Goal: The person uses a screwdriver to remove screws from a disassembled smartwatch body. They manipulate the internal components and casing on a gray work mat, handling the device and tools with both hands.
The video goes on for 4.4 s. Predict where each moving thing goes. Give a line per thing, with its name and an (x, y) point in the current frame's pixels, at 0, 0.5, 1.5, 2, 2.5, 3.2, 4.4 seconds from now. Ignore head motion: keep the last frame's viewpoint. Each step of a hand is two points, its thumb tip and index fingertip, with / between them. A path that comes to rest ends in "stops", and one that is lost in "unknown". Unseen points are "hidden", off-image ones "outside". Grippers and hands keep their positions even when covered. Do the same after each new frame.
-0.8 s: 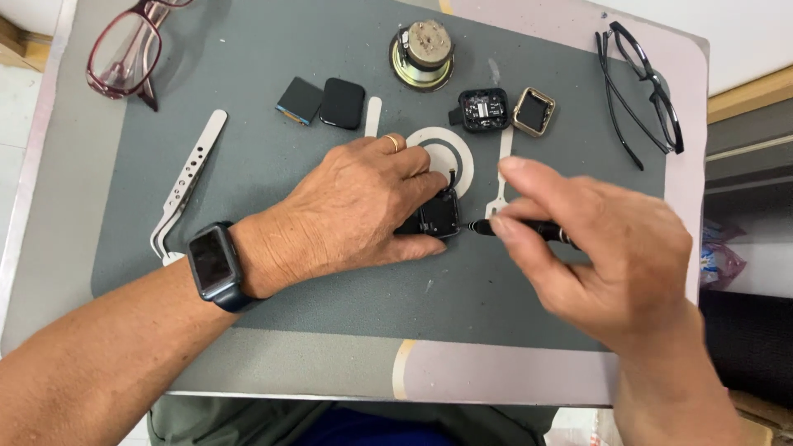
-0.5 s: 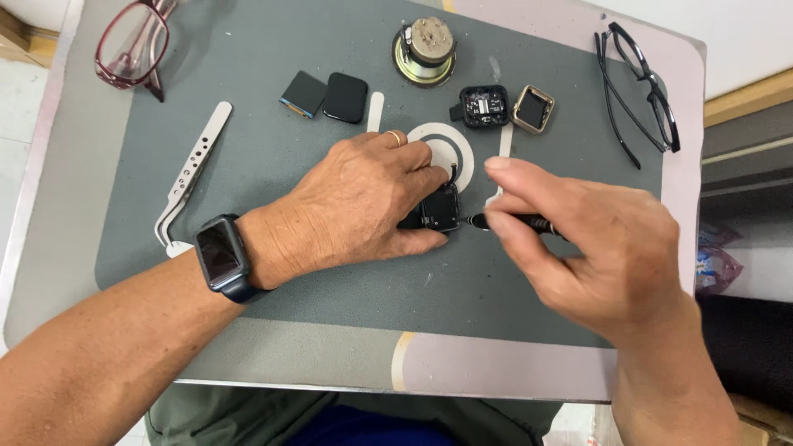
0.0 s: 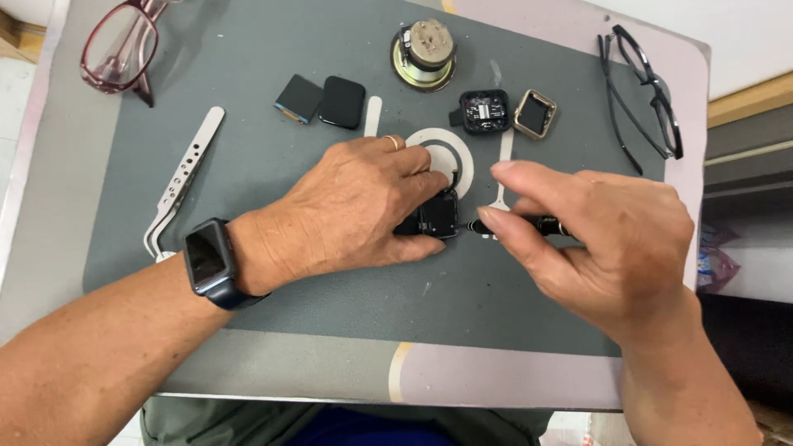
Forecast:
black precision screwdriver: (538, 225) (539, 230) (517, 244) (529, 257) (537, 234) stops
right hand: (492, 200)/(500, 174) (498, 209)/(499, 179) (501, 222)/(475, 201) (489, 221)/(481, 201) (484, 210)/(504, 174) (482, 212)/(499, 177) (481, 219)/(501, 189)

